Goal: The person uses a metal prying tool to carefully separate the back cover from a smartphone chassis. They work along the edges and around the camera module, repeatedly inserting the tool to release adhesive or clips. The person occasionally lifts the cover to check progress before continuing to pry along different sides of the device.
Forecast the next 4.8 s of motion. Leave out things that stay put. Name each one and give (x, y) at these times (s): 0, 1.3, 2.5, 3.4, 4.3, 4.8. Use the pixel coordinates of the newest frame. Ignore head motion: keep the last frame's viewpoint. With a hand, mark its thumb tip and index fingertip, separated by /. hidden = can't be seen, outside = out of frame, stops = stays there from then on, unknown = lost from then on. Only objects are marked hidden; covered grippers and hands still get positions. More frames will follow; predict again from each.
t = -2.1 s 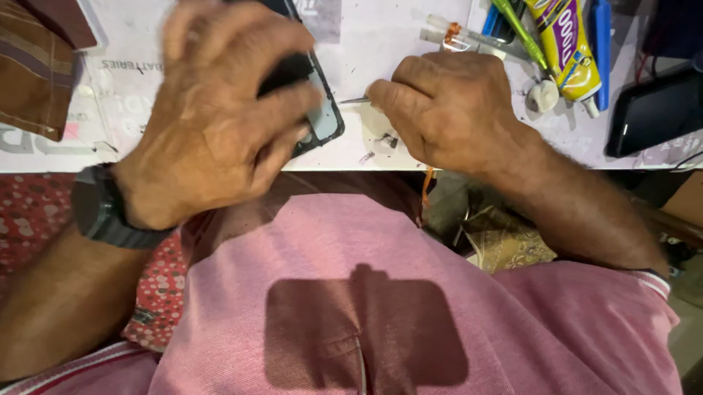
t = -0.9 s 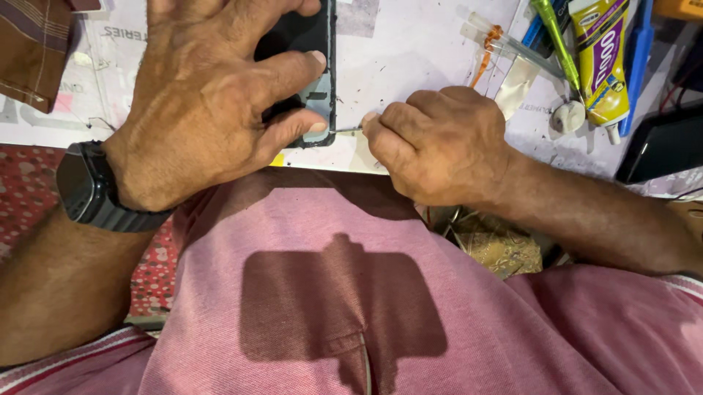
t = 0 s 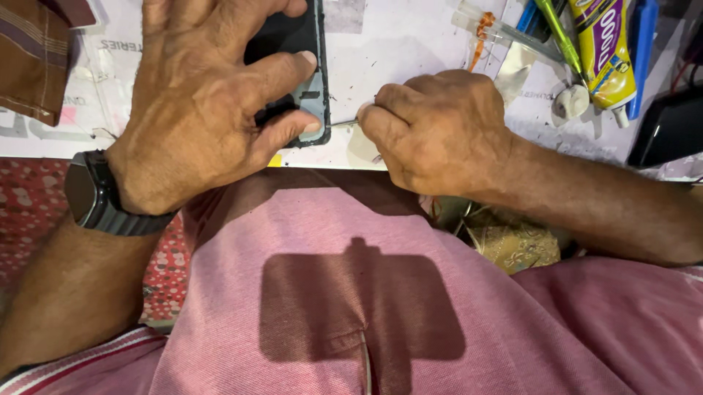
phone back cover: (283, 38) (291, 36) (293, 33) (291, 36) (294, 33) (299, 32)
left hand: (305, 133)/(298, 81) (311, 129)/(301, 76) (314, 128)/(303, 72) (315, 118)/(303, 71) (316, 124)/(305, 75) (321, 123)/(307, 73)
right hand: (385, 130)/(368, 115) (382, 120)/(382, 112) (385, 134)/(385, 128) (373, 138)/(379, 141) (380, 125)/(389, 128) (385, 127)/(391, 128)

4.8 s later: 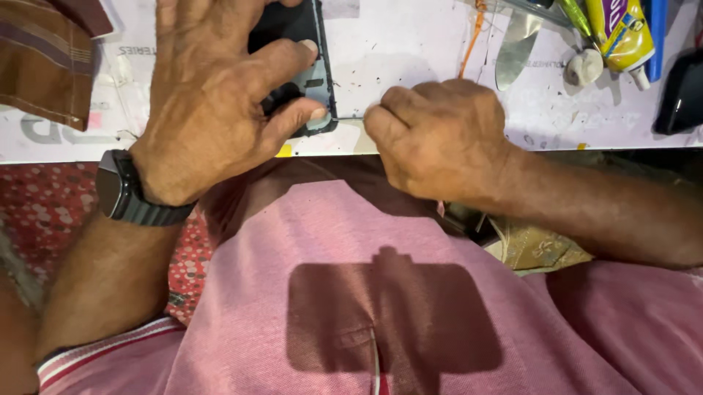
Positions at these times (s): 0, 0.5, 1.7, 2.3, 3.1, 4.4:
metal tweezers: (356, 118) (360, 107) (355, 91) (354, 60) (366, 47) (360, 42)
left hand: (313, 118)/(296, 69) (317, 119)/(303, 76) (322, 117)/(305, 70) (320, 119)/(311, 67) (321, 120)/(310, 70) (326, 122)/(317, 39)
right hand: (379, 119)/(386, 120) (382, 113)/(391, 116) (374, 88)/(379, 84) (381, 73)/(391, 69) (386, 59)/(389, 50) (377, 48)/(402, 46)

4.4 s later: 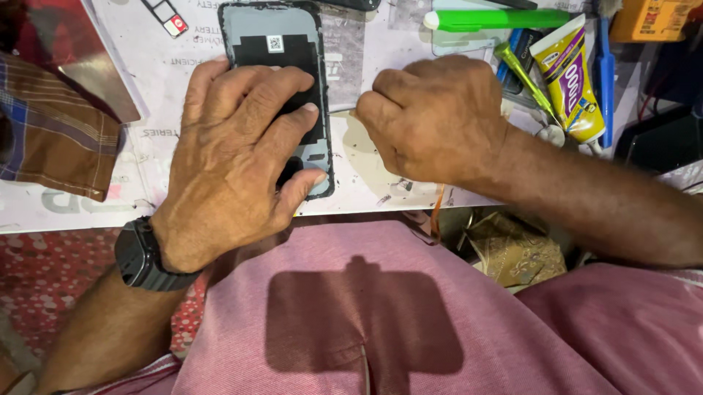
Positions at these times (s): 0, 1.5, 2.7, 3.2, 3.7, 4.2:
metal tweezers: (348, 111) (349, 100) (347, 127) (349, 143) (348, 149) (349, 150)
right hand: (364, 115)/(385, 114) (362, 106)/(386, 110) (359, 130)/(379, 129) (360, 142)/(384, 141) (363, 148)/(386, 148) (358, 153)/(379, 152)

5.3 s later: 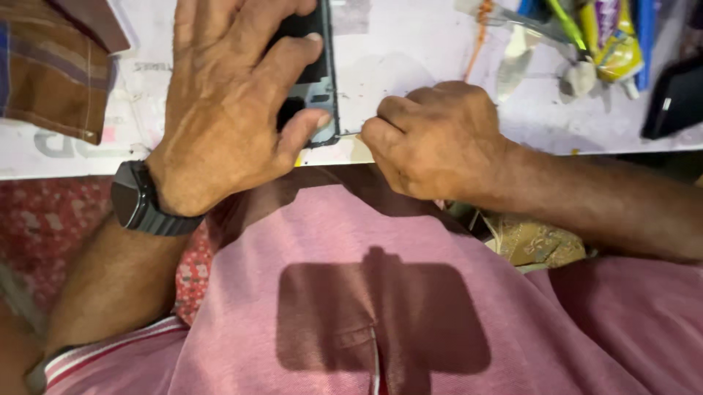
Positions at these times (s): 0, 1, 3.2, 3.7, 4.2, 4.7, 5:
phone back cover: (290, 38) (285, 42) (308, 61) (337, 38) (318, 37) (319, 24) (314, 28)
metal tweezers: (354, 134) (541, 40) stops
left hand: (315, 121)/(304, 58) (279, 97)/(291, 76) (297, 31)/(270, 20) (309, 4)/(274, 39) outside/(260, 47) outside/(258, 31) (288, 5)/(285, 12)
right hand: (370, 133)/(388, 138) (332, 248)/(311, 162) (405, 131)/(420, 73) (373, 109)/(374, 109) (369, 137)/(365, 124) (339, 124)/(342, 117) (348, 118)/(340, 116)

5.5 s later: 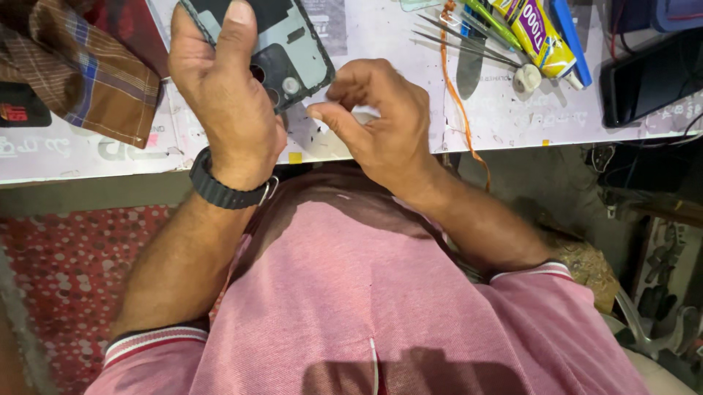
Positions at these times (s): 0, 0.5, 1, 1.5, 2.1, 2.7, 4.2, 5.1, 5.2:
phone back cover: (268, 31) (273, 32) (295, 36) (301, 31) (308, 14) (295, 17) (97, 50) (109, 28) (153, 27)
left hand: (237, 6)/(240, 11) (254, 10)/(251, 7) (288, 10)/(281, 11) (286, 5)/outside (295, 14)/(297, 10) (282, 19)/(284, 16) (110, 57)/(99, 57) (86, 2)/(79, 5) outside
right hand: (316, 109)/(338, 82) (321, 99)/(320, 90) (331, 97)/(330, 89) (369, 83)/(389, 85) (355, 90)/(354, 86) (359, 105)/(349, 98) (332, 158)/(317, 56) (275, 174)/(236, 70) (268, 180)/(240, 84)

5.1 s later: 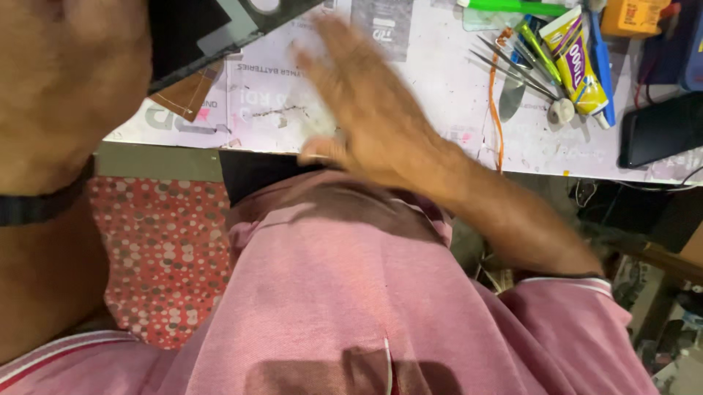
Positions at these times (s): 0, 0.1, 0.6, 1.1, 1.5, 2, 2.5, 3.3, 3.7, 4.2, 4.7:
phone back cover: (198, 27) (245, 35) (315, 72) (323, 102) (311, 94) (299, 83) (304, 82) (318, 60) (314, 69) (317, 68) (309, 69)
metal tweezers: (516, 71) (516, 71) (516, 71) (463, 49) (419, 45) (408, 59) (381, 70) (359, 78) (360, 66) (366, 57) (373, 23)
left hand: (187, 1)/(174, 2) outside (319, 36)/(310, 7) (341, 128)/(332, 73) (338, 134)/(345, 78) (334, 136)/(302, 66) (320, 148)/(340, 101) (336, 116)/(322, 80) (327, 116)/(325, 69) (328, 118)/(328, 73) (327, 121)/(326, 78)
right hand: (303, 183)/(286, 81) (292, 188)/(282, 93) (343, 229)/(337, 222) (465, 67)/(467, 61) (423, 86)/(419, 64) (411, 95)/(408, 76) (388, 93)/(391, 88) (378, 109)/(371, 97) (381, 108)/(368, 96) (376, 90)/(379, 88) (384, 65)/(382, 62)

